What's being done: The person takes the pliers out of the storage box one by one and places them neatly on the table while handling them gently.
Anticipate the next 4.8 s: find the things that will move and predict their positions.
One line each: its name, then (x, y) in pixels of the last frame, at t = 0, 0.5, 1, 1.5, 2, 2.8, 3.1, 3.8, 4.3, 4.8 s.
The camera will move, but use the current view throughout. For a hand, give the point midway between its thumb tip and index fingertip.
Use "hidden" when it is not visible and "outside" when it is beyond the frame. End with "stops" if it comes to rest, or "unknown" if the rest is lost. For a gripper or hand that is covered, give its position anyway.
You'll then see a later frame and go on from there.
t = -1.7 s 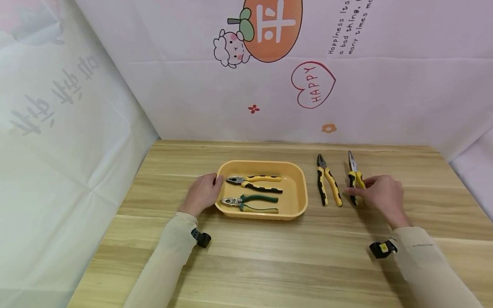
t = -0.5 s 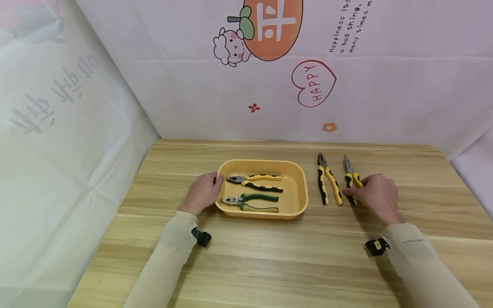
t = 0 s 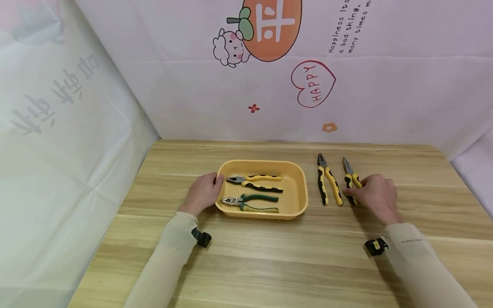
right hand: (358, 195) (357, 195) (358, 194) (358, 187) (357, 180) (347, 173) (340, 172) (332, 171) (322, 170) (316, 170)

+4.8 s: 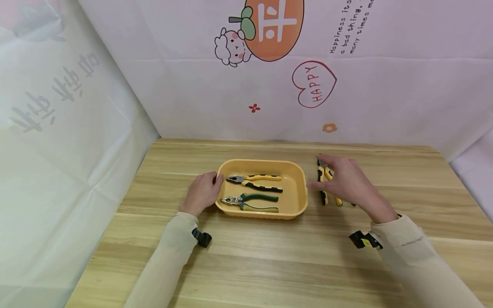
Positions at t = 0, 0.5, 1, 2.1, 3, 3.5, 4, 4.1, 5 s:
right hand: (317, 170) (309, 172) (298, 173) (276, 172) (266, 176) (263, 179) stops

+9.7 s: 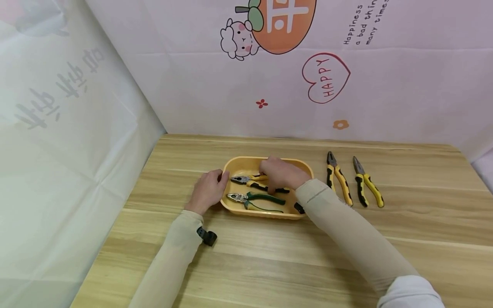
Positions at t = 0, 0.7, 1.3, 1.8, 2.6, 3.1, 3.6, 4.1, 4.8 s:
yellow and black combination pliers: (257, 181) (256, 181) (257, 181) (258, 183) (259, 181) (264, 171) (267, 168) (269, 167) (280, 165)
right hand: (272, 187) (268, 185) (267, 181) (270, 188) (270, 184) (277, 175) (279, 172) (281, 172) (295, 169)

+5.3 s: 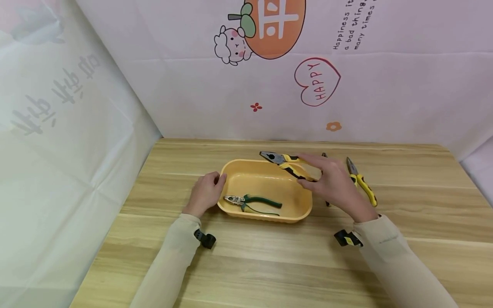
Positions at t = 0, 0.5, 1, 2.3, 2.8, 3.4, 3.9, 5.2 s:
yellow and black combination pliers: (290, 163) (311, 165) (326, 167) (358, 171) (372, 169) (387, 170) (390, 174) (386, 178)
right hand: (303, 169) (319, 172) (331, 172) (362, 177) (377, 175) (390, 176) (397, 179) (390, 185)

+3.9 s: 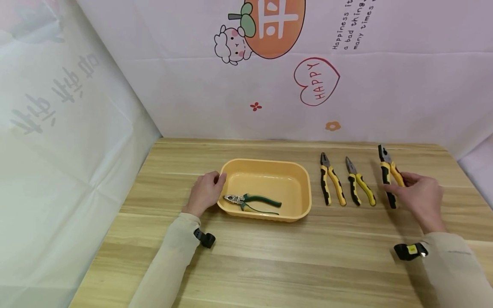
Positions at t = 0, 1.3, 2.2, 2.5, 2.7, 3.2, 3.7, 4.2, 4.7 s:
right hand: (395, 178) (389, 184) (388, 184) (389, 183) (389, 184) (385, 180) (360, 177) (348, 175) (332, 177)

